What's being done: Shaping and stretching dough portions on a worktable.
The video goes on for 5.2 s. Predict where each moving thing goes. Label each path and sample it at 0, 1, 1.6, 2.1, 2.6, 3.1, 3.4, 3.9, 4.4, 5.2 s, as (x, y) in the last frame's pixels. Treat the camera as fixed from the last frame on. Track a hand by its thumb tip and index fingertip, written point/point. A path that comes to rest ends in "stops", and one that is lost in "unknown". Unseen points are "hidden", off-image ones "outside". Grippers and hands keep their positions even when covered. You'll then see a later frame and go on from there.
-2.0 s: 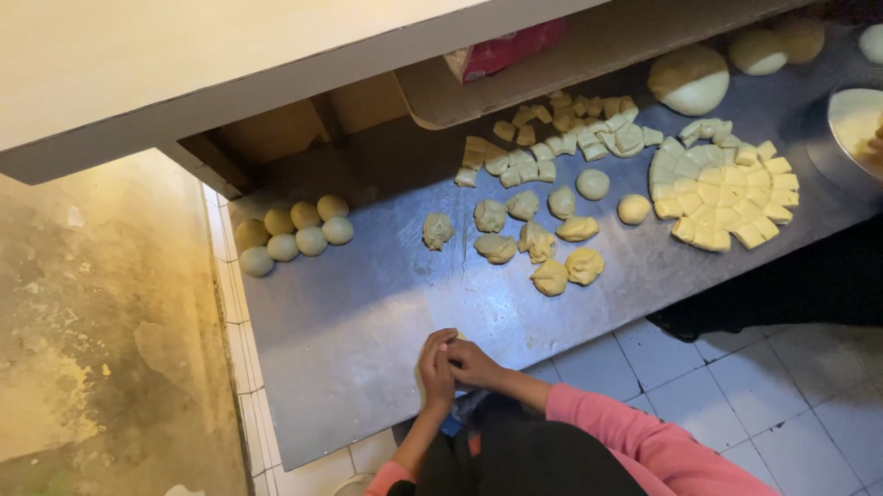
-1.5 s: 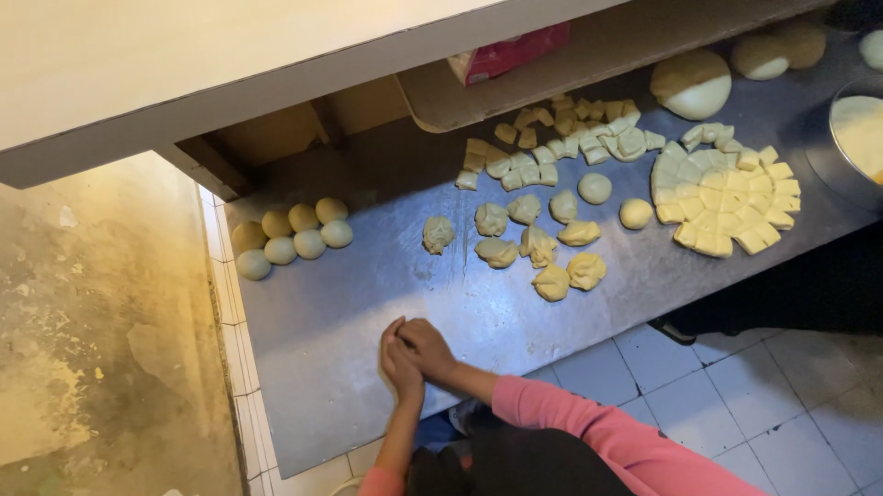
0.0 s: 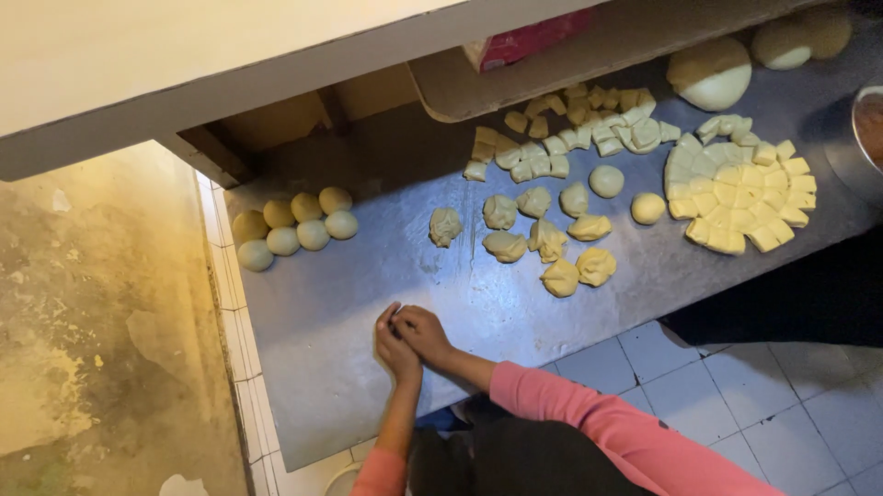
pale dough ball: (402, 331) (449, 377) (424, 368) (430, 318) (458, 360) (413, 362) (454, 328) (435, 370) (426, 347) (445, 369)
left hand: (379, 324)/(396, 307) (426, 366)/(442, 347) (406, 363)/(418, 344) (411, 307)/(431, 296) (443, 350)/(450, 336) (402, 365)/(400, 344) (439, 323)/(444, 308) (420, 367)/(424, 347) (409, 341)/(419, 324) (446, 385)/(454, 359)
right hand: (395, 322)/(396, 324) (440, 380)/(440, 370) (416, 361)/(417, 355) (428, 307)/(427, 307) (450, 355)/(449, 348) (402, 365)/(404, 352) (453, 325)/(452, 317) (426, 371)/(427, 357) (419, 341)/(417, 335) (432, 252)/(437, 215)

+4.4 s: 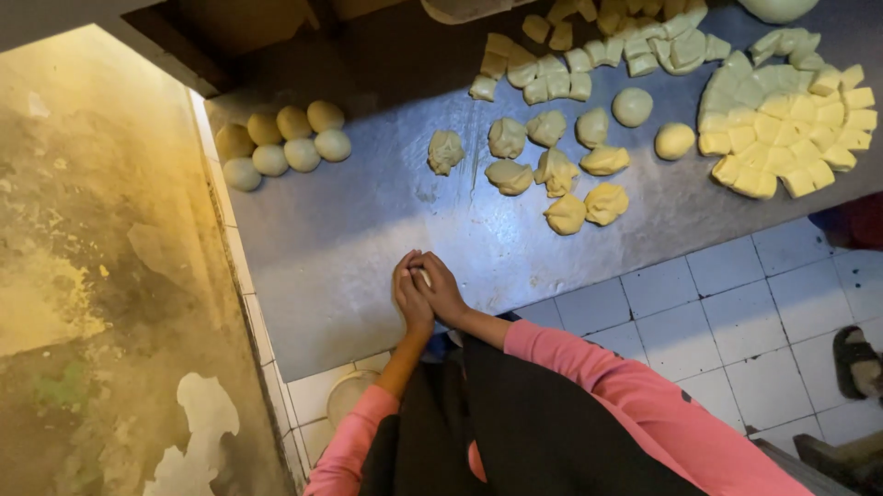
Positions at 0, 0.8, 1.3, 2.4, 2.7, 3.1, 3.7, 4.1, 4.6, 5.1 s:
pale dough ball: (421, 278) (438, 302) (352, 104) (336, 107) stops
pale dough portion: (444, 152) (430, 162) (417, 172) (425, 161) (407, 291) (403, 307) (417, 256) (397, 282) (372, 229) (424, 264)
left hand: (403, 271)/(415, 254) (440, 316)/(449, 292) (363, 126)/(352, 125) (384, 273)/(373, 246) (381, 273)/(368, 247) (396, 245)/(397, 230) (409, 205)/(422, 199) (396, 293)/(404, 274) (374, 218)/(390, 205) (445, 247)/(457, 239)
right hand: (413, 271)/(411, 265) (432, 177)/(438, 135) (441, 208)/(431, 179) (443, 176)/(430, 141) (442, 325)/(417, 300) (406, 309)/(394, 289) (430, 239)/(427, 229) (407, 298)/(403, 293) (384, 229)/(384, 223) (448, 263)/(445, 245)

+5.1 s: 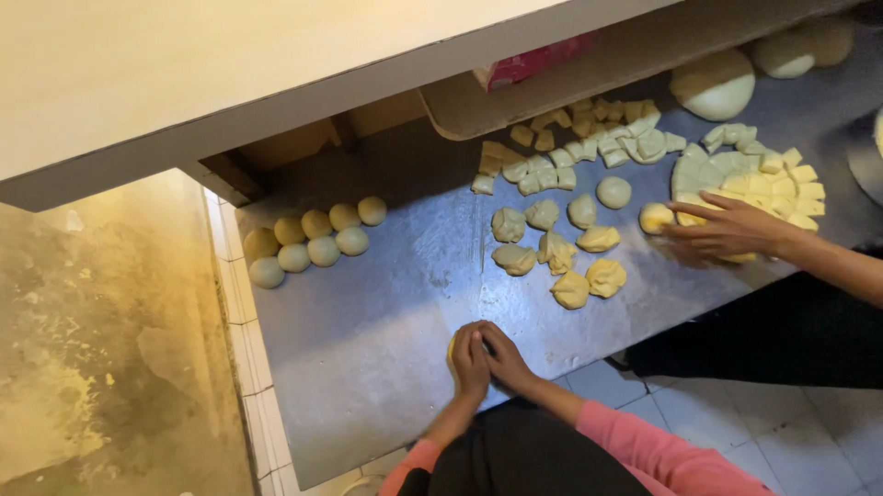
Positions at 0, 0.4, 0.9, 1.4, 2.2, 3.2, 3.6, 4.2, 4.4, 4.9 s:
pale dough portion: (469, 349) (417, 342) (474, 311) (447, 366) (484, 329) (483, 331) (476, 339) (438, 332) (438, 360) (446, 321)
left hand: (473, 330)/(482, 322) (399, 331)/(410, 318) (466, 304)/(471, 293) (431, 362)/(436, 347) (482, 315)/(484, 310) (479, 318)/(480, 311) (467, 316)/(473, 310) (421, 327)/(428, 313) (419, 353)/(427, 339) (429, 310)/(442, 303)
right hand: (475, 345)/(471, 328) (410, 337)/(409, 326) (468, 307)/(470, 300) (444, 369)/(437, 357) (479, 322)/(478, 317) (476, 326)/(474, 317) (476, 328)/(471, 320) (426, 327)/(428, 324) (427, 359)/(423, 353) (439, 317)/(438, 311)

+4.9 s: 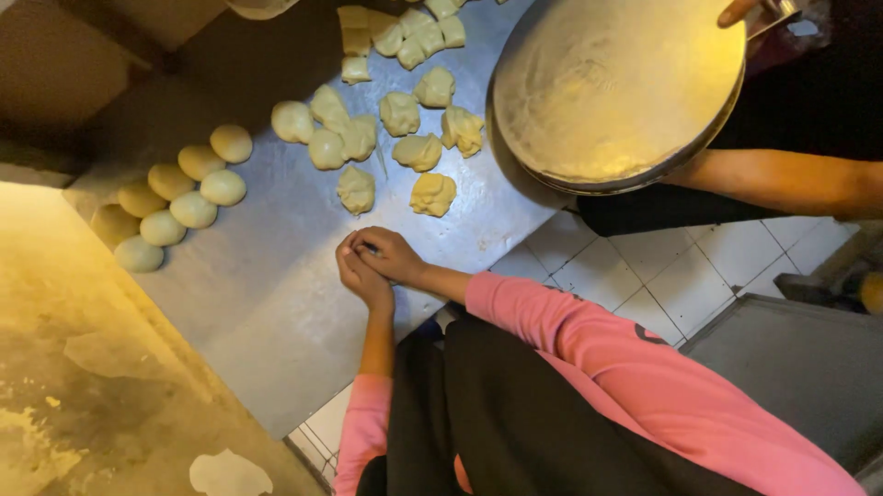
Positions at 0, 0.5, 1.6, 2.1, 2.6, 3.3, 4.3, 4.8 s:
pale dough portion: (366, 254) (392, 287) (368, 261) (400, 287) (404, 301) (373, 260) (261, 177) (247, 156)
creased yellow dough portion: (433, 194) (433, 194) (433, 194) (433, 194) (433, 194) (431, 221) (379, 212) (345, 263)
left hand: (344, 248)/(357, 234) (378, 278)/(380, 266) (346, 257)/(348, 241) (387, 281)/(383, 267) (381, 320)/(369, 301) (382, 280)/(375, 253) (276, 181)/(251, 152) (302, 284)/(262, 259)
right hand: (357, 251)/(354, 245) (382, 289)/(376, 277) (354, 264)/(353, 250) (390, 285)/(385, 272) (426, 231)/(419, 220) (449, 212)/(438, 185) (423, 214)/(414, 197) (389, 265)/(372, 238)

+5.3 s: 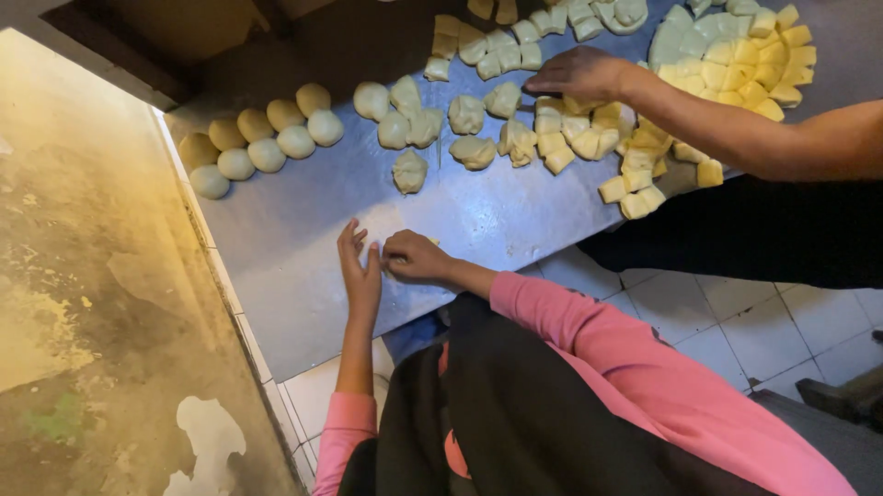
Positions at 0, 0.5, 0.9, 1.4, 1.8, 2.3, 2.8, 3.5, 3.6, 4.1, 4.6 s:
creased yellow dough portion: (390, 259) (423, 245) (383, 247) (435, 235) (443, 225) (443, 225) (443, 225) (437, 241) (445, 252) (460, 254) (437, 238)
clump of soft dough pieces: (472, 152) (472, 152) (472, 152) (472, 152) (515, 111) (500, 109) (482, 135) (469, 153) stops
left hand: (374, 243)/(356, 221) (431, 211)/(438, 202) (362, 242)/(376, 226) (436, 224)/(435, 210) (531, 157)/(535, 108) (511, 134)/(518, 111) (496, 158)/(498, 141) (435, 252)/(435, 229) (441, 252)/(436, 227) (442, 250)/(442, 229) (409, 229)/(403, 196)
right hand: (390, 266)/(389, 260) (443, 247)/(431, 231) (371, 253)/(372, 242) (437, 242)/(428, 228) (542, 226)/(536, 223) (585, 230)/(579, 225) (530, 224)/(522, 223) (446, 243)/(440, 238) (443, 247)/(439, 242) (444, 235)/(440, 229) (477, 163)/(498, 136)

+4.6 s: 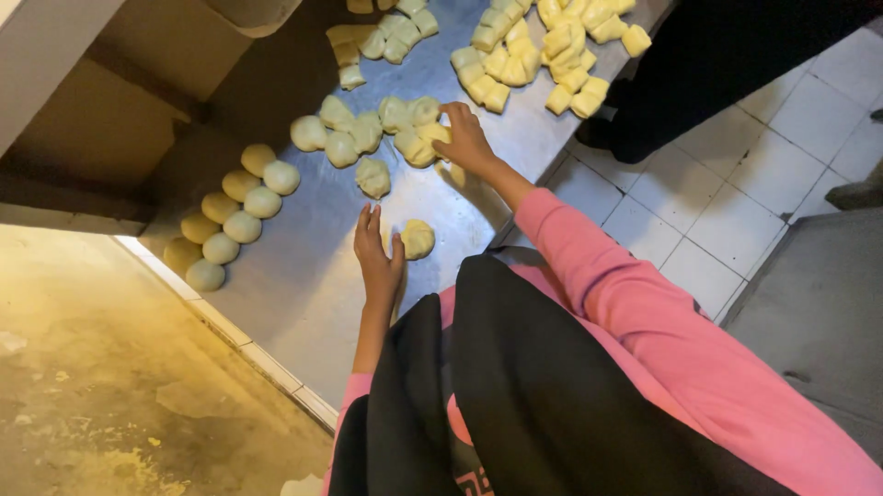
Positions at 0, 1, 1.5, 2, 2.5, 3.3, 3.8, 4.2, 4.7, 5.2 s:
clump of soft dough pieces: (418, 135) (443, 150) (398, 83) (431, 154) (440, 188) (465, 242) (483, 266) (482, 313) (493, 353) (500, 364)
left hand: (396, 234)/(375, 206) (426, 178)/(420, 165) (340, 77)/(330, 67) (407, 201)/(408, 191) (402, 231)/(401, 220) (443, 308)/(437, 295) (459, 333)/(453, 321) (464, 361)/(459, 351) (481, 404)/(472, 392) (483, 414)/(478, 402)
right hand: (434, 142)/(442, 107) (480, 162)/(484, 170) (437, 62)/(431, 73) (472, 173)/(478, 170) (510, 206)/(514, 203) (551, 244)/(552, 238) (566, 268)/(566, 261) (573, 313)/(573, 306) (586, 346)/(587, 336) (594, 353)/(594, 344)

